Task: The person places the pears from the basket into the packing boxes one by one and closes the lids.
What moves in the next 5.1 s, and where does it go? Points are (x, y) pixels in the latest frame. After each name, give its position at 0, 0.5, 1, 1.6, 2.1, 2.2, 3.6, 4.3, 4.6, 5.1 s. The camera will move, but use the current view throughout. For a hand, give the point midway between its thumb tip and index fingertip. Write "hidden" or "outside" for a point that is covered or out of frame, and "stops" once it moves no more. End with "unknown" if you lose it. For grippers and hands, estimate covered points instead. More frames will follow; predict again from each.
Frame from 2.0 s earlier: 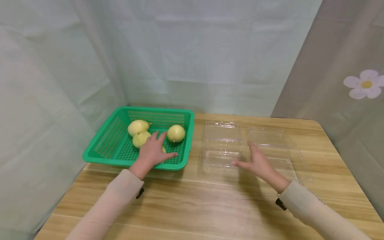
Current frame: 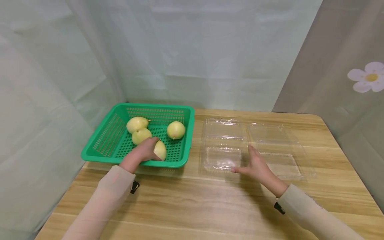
yellow pear: (158, 151) (159, 151) (158, 151) (158, 151) (158, 151) (158, 151) (159, 148) (159, 145) (160, 144) (159, 142)
left hand: (154, 150) (154, 150) (153, 151) (154, 151) (153, 150) (154, 151) (154, 148) (153, 145) (153, 143) (152, 140)

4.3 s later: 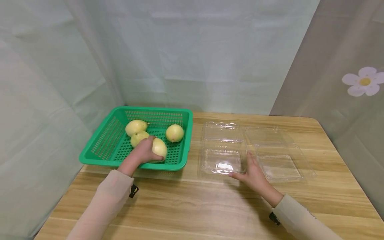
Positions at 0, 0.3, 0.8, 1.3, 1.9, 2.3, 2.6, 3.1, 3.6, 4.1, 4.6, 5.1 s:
yellow pear: (158, 148) (159, 147) (158, 145) (158, 141) (160, 137) (161, 135) (164, 132) (169, 131) (176, 131) (185, 130) (194, 132) (200, 137)
left hand: (152, 148) (152, 146) (151, 143) (151, 139) (153, 136) (155, 133) (158, 132) (164, 130) (170, 130) (179, 129) (188, 131) (194, 135)

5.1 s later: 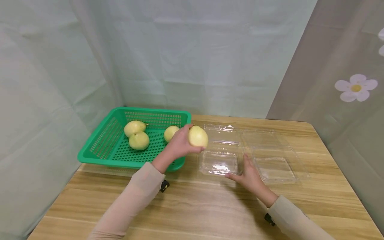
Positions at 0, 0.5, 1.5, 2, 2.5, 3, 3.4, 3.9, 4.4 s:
yellow pear: (198, 138) (201, 141) (212, 149) (214, 152) (214, 154) (216, 156) stops
left hand: (192, 136) (196, 139) (207, 150) (209, 151) (210, 154) (211, 156) (212, 157) (211, 155) (210, 154)

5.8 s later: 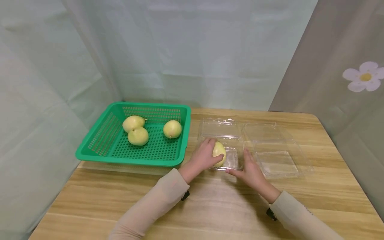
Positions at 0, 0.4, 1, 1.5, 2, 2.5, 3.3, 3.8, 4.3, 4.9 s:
left hand: (214, 148) (213, 150) (212, 149) (203, 141) (196, 134) (188, 131) (173, 131) (160, 131) (152, 135) (148, 135)

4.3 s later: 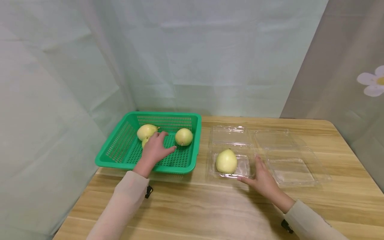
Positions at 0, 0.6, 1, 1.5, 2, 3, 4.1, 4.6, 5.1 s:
yellow pear: (151, 143) (151, 143) (151, 143) (151, 143) (146, 145) (140, 146) stops
left hand: (164, 141) (161, 142) (157, 141) (155, 142) (145, 144) (135, 146) stops

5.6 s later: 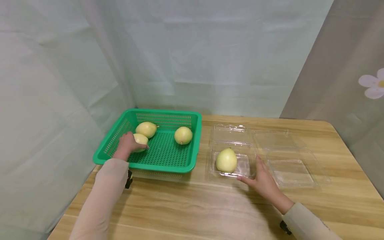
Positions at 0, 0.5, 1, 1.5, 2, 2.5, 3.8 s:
yellow pear: (139, 143) (140, 139) (140, 134) (141, 130) (147, 128) (152, 128) (167, 123)
left hand: (132, 141) (133, 138) (133, 134) (135, 131) (140, 128) (145, 129) (160, 123)

